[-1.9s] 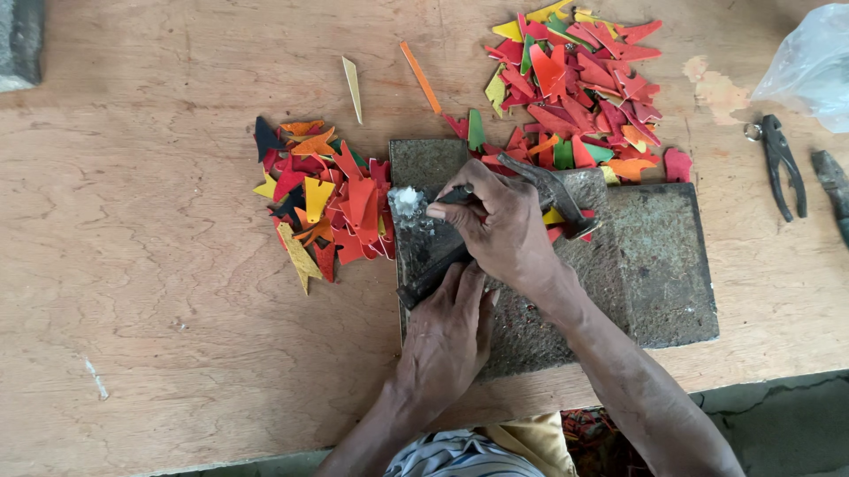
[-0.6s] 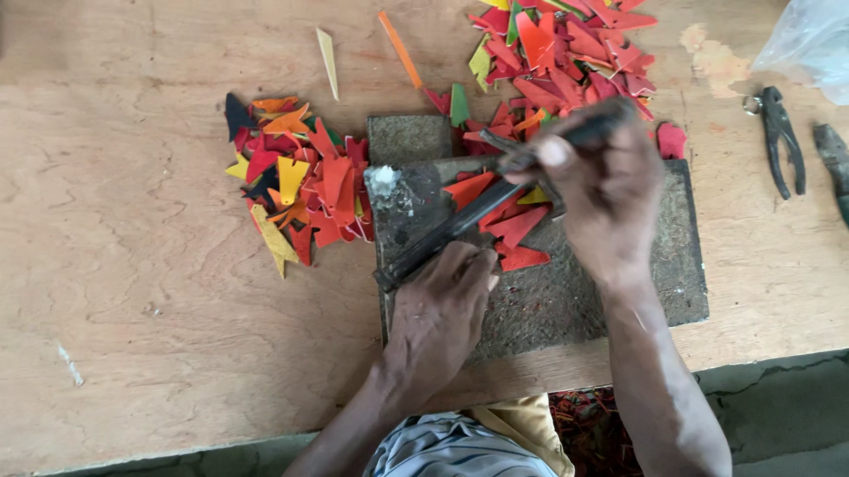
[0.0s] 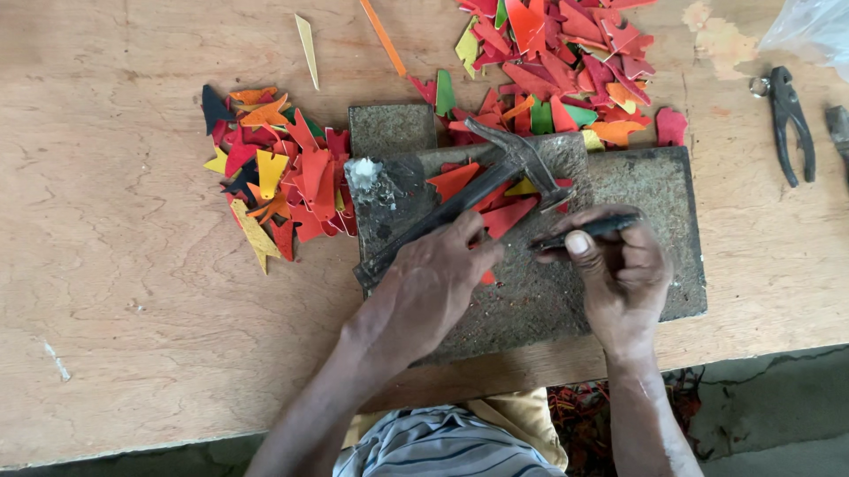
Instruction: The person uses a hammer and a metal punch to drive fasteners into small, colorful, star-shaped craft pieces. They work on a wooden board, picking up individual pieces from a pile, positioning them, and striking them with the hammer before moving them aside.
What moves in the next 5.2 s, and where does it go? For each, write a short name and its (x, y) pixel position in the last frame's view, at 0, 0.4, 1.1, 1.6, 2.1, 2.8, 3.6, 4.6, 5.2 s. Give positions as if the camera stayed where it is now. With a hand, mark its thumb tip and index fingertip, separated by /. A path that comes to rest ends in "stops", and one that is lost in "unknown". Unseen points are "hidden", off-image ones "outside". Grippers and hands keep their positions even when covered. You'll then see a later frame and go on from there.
claw hammer: (458, 203) (458, 203) (458, 203) (458, 203) (458, 203) (454, 203) (431, 358) (445, 180) (446, 204)
metal punch: (586, 232) (531, 257) (525, 258) (517, 261) (502, 265) (502, 269) (502, 269) (525, 254) (535, 242)
red notched craft piece: (487, 274) (485, 270) (478, 258) (477, 260) (478, 257) (474, 249) (474, 249) (474, 249) (475, 256)
left hand: (471, 271)/(491, 255) (479, 255)/(498, 231) (461, 259)/(480, 217) (453, 262)/(479, 218) (464, 253)/(490, 218) (415, 210)/(427, 193) (396, 323)/(420, 295) (434, 200)/(427, 159) (470, 241)/(469, 200)
right hand: (574, 242)/(580, 224) (522, 270)/(526, 257) (510, 265)/(523, 258) (502, 268)/(510, 258) (502, 269)/(493, 255) (488, 281)/(491, 265) (493, 280)/(488, 273) (510, 266)/(509, 253) (523, 249)/(523, 240)

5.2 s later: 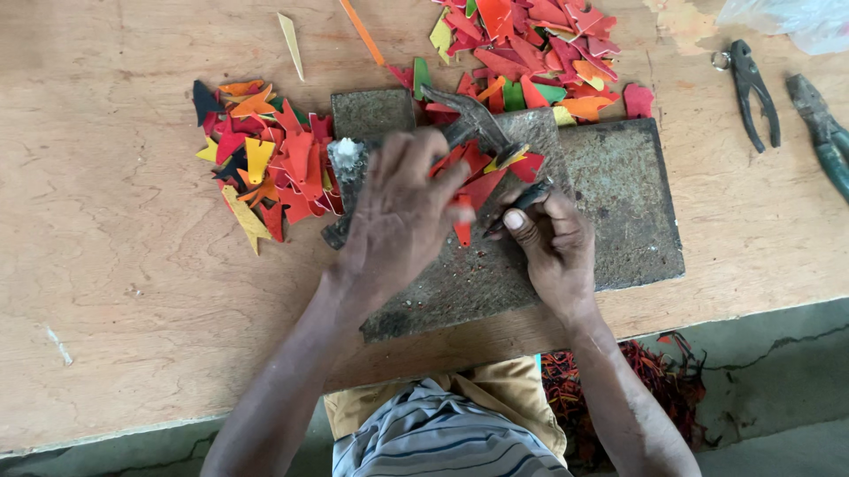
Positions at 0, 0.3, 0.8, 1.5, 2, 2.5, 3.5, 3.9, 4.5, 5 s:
claw hammer: (431, 150) (431, 150) (431, 150) (431, 150) (431, 150) (431, 150) (431, 150) (420, 157) (379, 162) (342, 155)
metal punch: (519, 207) (522, 206) (528, 206) (557, 197) (536, 202) (504, 221) (488, 227) stops
red notched craft piece: (462, 223) (458, 231) (330, 175) (257, 164) stops
red pointed craft piece: hidden hidden (486, 192) (493, 178) (467, 217) (462, 209) stops
left hand: (456, 209)/(453, 168) (460, 218)/(448, 197) (318, 142)/(329, 133) (466, 209)/(483, 184) (447, 205)/(475, 180) (448, 205)/(477, 170) (448, 210)/(476, 176) (425, 183)/(407, 149) (346, 185)/(363, 133) (323, 210)/(335, 173)
right hand: (507, 214)/(507, 206) (510, 213)/(511, 201) (517, 216)/(516, 205) (551, 201)/(550, 190) (522, 211)/(525, 199) (485, 233)/(491, 219) (474, 237)/(476, 224) (495, 236)/(470, 224) (481, 235)/(473, 228) (478, 239)/(474, 229)

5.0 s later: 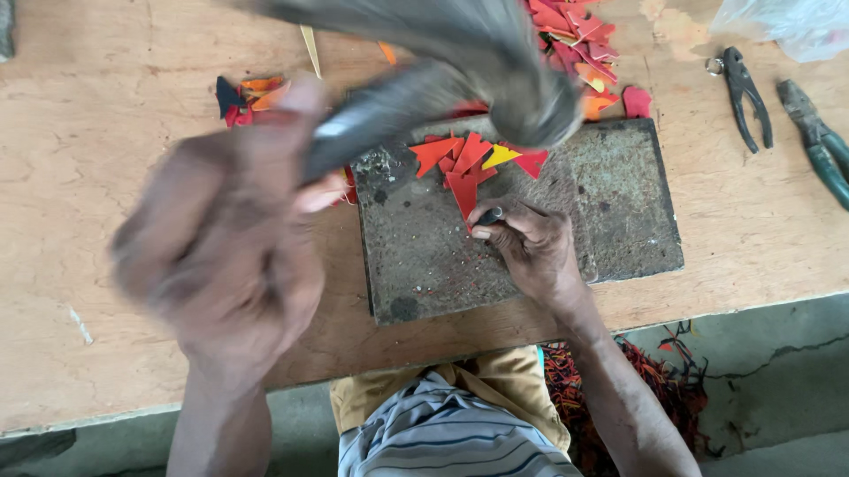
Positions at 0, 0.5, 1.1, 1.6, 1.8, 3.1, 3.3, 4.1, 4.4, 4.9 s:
claw hammer: (358, 122) (373, 188) (441, 134) (436, 141) stops
metal punch: (487, 219) (485, 218) (518, 197) (522, 191) (527, 192) (523, 195) (525, 192) (507, 207) (498, 209) (491, 212)
red pointed craft piece: (463, 193) (463, 193) (463, 193) (458, 195) (457, 223) (300, 165) stops
left hand: (336, 187)/(349, 150) (328, 215)/(339, 183) (446, 146)/(435, 130) (453, 215)/(455, 185) (427, 225)/(448, 220) (456, 155)/(480, 120) (461, 144)/(474, 130) (470, 197)/(473, 168) stops
right hand: (479, 229)/(476, 219) (482, 225)/(474, 220) (508, 205)/(505, 196) (508, 201)/(508, 192) (515, 198)/(514, 188) (512, 199)/(514, 189) (516, 199)/(518, 189) (491, 218)/(496, 206) (480, 220)/(484, 208) (479, 217)/(477, 207)

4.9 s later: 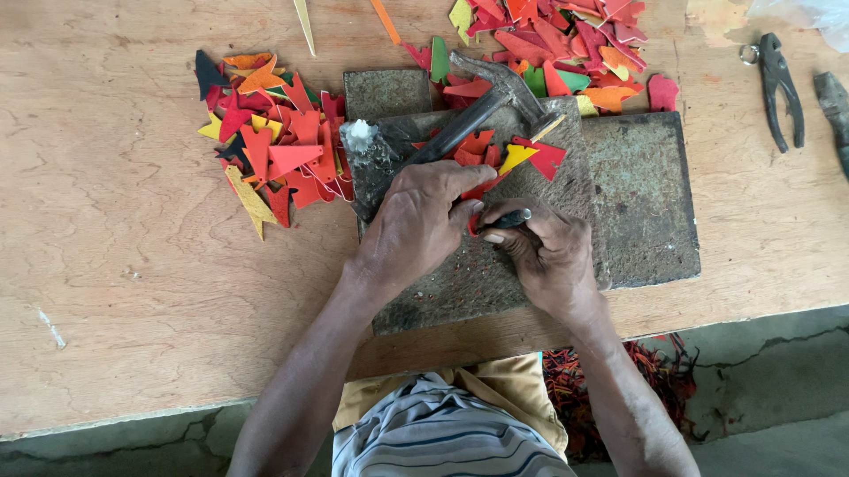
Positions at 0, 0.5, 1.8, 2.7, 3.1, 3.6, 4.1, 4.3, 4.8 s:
claw hammer: (446, 138) (445, 143) (423, 118) (383, 173) (418, 117) (461, 139) stops
metal punch: (505, 221) (490, 233) (497, 224) (492, 221) (506, 226) (560, 188) (557, 201) stops
red tapered craft piece: (472, 217) (467, 205) (467, 205) (467, 205) (467, 205) (524, 214) (526, 229) (506, 219) (384, 143)
left hand: (478, 206)/(487, 170) (438, 179)/(420, 145) (384, 164)/(385, 116) (290, 233)/(316, 202) (387, 173)/(386, 119) (515, 212)/(516, 166) (508, 229)/(518, 216) (500, 224)/(505, 221) (372, 158)/(380, 160)
right hand: (491, 225)/(490, 215) (504, 243)/(479, 229) (492, 234)/(486, 235) (491, 236)/(479, 230) (493, 234)/(488, 230) (582, 182)/(559, 175) (573, 184)/(552, 186) (574, 186)/(551, 190) (562, 200)/(549, 200)

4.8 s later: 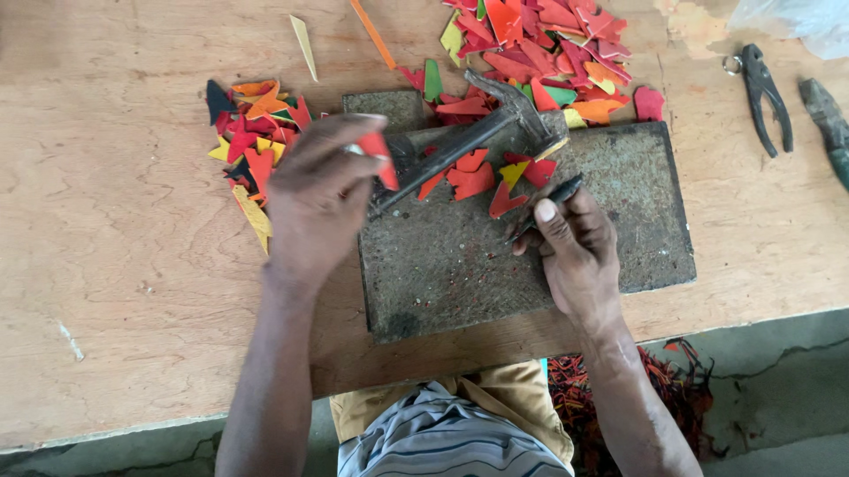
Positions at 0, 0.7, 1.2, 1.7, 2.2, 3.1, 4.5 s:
metal punch: (547, 207) (476, 196) (355, 152) (375, 129) (369, 143) (574, 195) (557, 196)
red tapered craft piece: (377, 155) (276, 150) stops
orange-red angular craft piece: hidden hidden (466, 179) (466, 179) (466, 179) (483, 173) (459, 240)
left hand: (366, 169)/(373, 170) (425, 203)/(422, 174) (363, 163)/(348, 142) (379, 148)/(364, 126) (369, 155)/(364, 134) (455, 192)/(476, 161) (460, 227)/(448, 215)
right hand: (547, 204)/(536, 204) (468, 208)/(470, 188) (467, 214)/(467, 190) (471, 217)/(470, 202) (476, 212)/(476, 201) (589, 193)/(587, 185) (558, 195)/(567, 184)

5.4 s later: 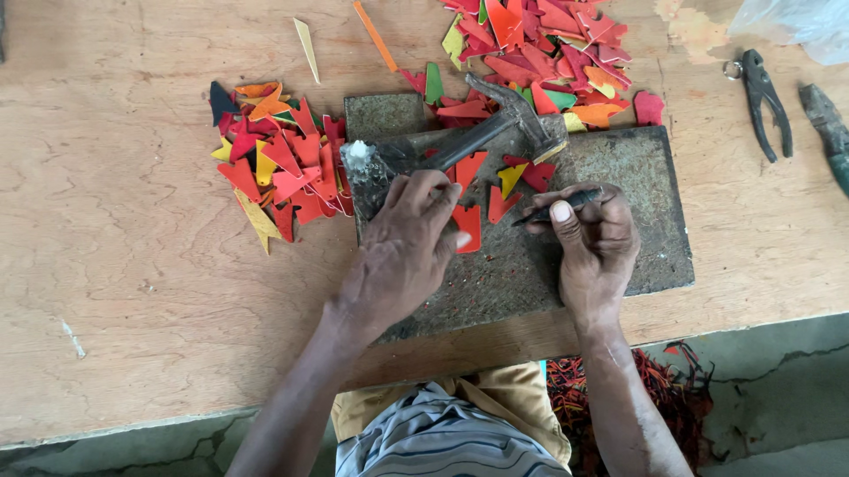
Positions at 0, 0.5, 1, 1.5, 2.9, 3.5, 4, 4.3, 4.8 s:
metal punch: (558, 207) (557, 210) (554, 209) (555, 209) (513, 219) (504, 224) (494, 233) (495, 225) (487, 240)
left hand: (466, 240)/(454, 186) (448, 208)/(456, 198) (451, 225)/(450, 190) (455, 240)/(454, 198) (454, 237)/(454, 204) stops
right hand: (557, 206)/(567, 199) (558, 208)/(569, 199) (548, 212)/(567, 201) (552, 210)/(568, 201) (506, 224)/(519, 205) (492, 230)/(505, 211) (485, 236)/(491, 219) (487, 230)/(494, 214) (494, 241)/(483, 225)

